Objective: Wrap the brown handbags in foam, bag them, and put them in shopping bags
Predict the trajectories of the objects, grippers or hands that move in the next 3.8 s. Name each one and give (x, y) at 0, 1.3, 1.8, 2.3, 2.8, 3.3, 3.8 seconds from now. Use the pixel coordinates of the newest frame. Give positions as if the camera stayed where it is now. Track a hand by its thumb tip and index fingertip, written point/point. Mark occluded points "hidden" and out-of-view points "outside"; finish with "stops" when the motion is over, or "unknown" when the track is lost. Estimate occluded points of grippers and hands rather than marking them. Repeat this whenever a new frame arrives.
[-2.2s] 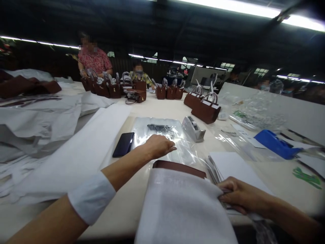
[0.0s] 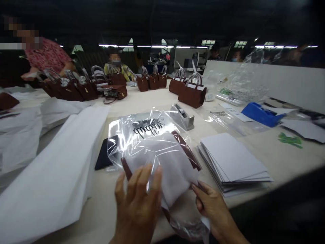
foam-wrapped brown handbag: (162, 166) (150, 154) (145, 146) stops
clear plastic bag with black logo: (150, 139) (147, 144) (143, 144) stops
left hand: (155, 184)/(160, 170) (117, 178)/(119, 185) unknown
right hand: (192, 183)/(191, 182) (167, 171)/(172, 175) (176, 167)/(175, 164) (209, 146)/(220, 135) (210, 152)/(213, 144) (211, 151)/(213, 144) (212, 150)/(215, 142)

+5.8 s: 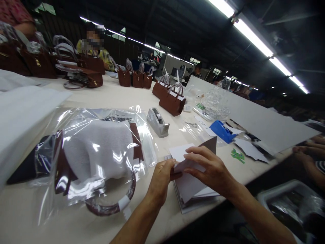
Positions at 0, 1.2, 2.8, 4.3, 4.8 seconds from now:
clear plastic bag with black logo: (95, 152) (95, 152) (100, 146) hidden (93, 149)
white cardboard sheet: (196, 169) (190, 188) (109, 243) (98, 141) (98, 141)
left hand: (176, 159)/(184, 164) (174, 172)/(178, 181) (31, 189)/(38, 182) unknown
right hand: (189, 168)/(186, 157) (193, 198)/(184, 185) (142, 235)/(138, 243) (185, 178)/(196, 165) (173, 154)/(180, 151)

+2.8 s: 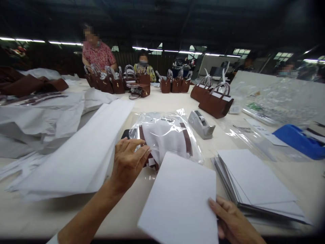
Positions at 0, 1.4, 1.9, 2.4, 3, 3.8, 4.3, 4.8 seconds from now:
white cardboard sheet: (180, 202) (166, 132) stops
white cardboard sheet: (251, 175) (251, 175) (252, 169) (275, 164) (225, 198) (313, 215) hidden hidden
white cardboard sheet: hidden hidden hidden hidden hidden (292, 171) (281, 181) (275, 187)
right hand: (209, 204)/(203, 211) (242, 181)/(256, 171) (223, 154)/(232, 152) (290, 144)/(288, 149) (248, 220)/(234, 207) (317, 207)/(283, 183) unknown

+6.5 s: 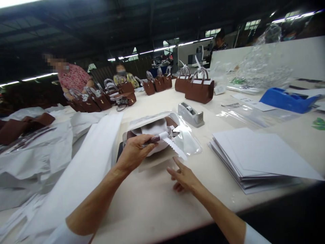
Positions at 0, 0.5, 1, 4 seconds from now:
foam-wrapped brown handbag: (152, 134) (150, 135) (149, 139) (195, 172)
clear plastic bag with black logo: (152, 127) (153, 130) (148, 132) (191, 164)
white cardboard sheet: (147, 121) (147, 121) (149, 120) (167, 167)
white cardboard sheet: (160, 160) (150, 155) hidden (227, 174)
left hand: (157, 144)/(159, 140) (144, 135)/(142, 124) (140, 125)/(139, 125) (167, 112)/(161, 113)
right hand: (170, 166)/(173, 158) (163, 147)/(161, 150) (162, 148)/(160, 148) (246, 110)/(224, 105)

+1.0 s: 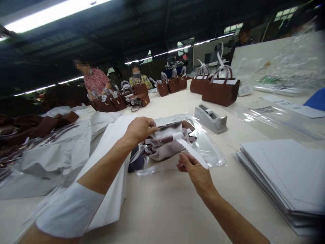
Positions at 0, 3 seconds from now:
foam-wrapped brown handbag: (165, 144) (234, 204)
clear plastic bag with black logo: (167, 137) (249, 225)
white cardboard sheet: (167, 123) (192, 195)
left hand: (157, 128)/(155, 128) (197, 116)/(189, 118)
right hand: (181, 156)/(178, 155) outside/(305, 111)

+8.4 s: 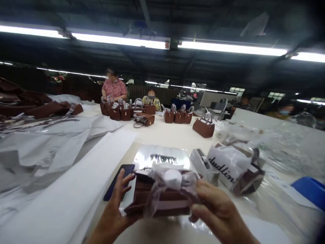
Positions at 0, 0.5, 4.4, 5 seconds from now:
brown handbag with wrapped handles: (160, 197) outside (136, 239) (136, 239)

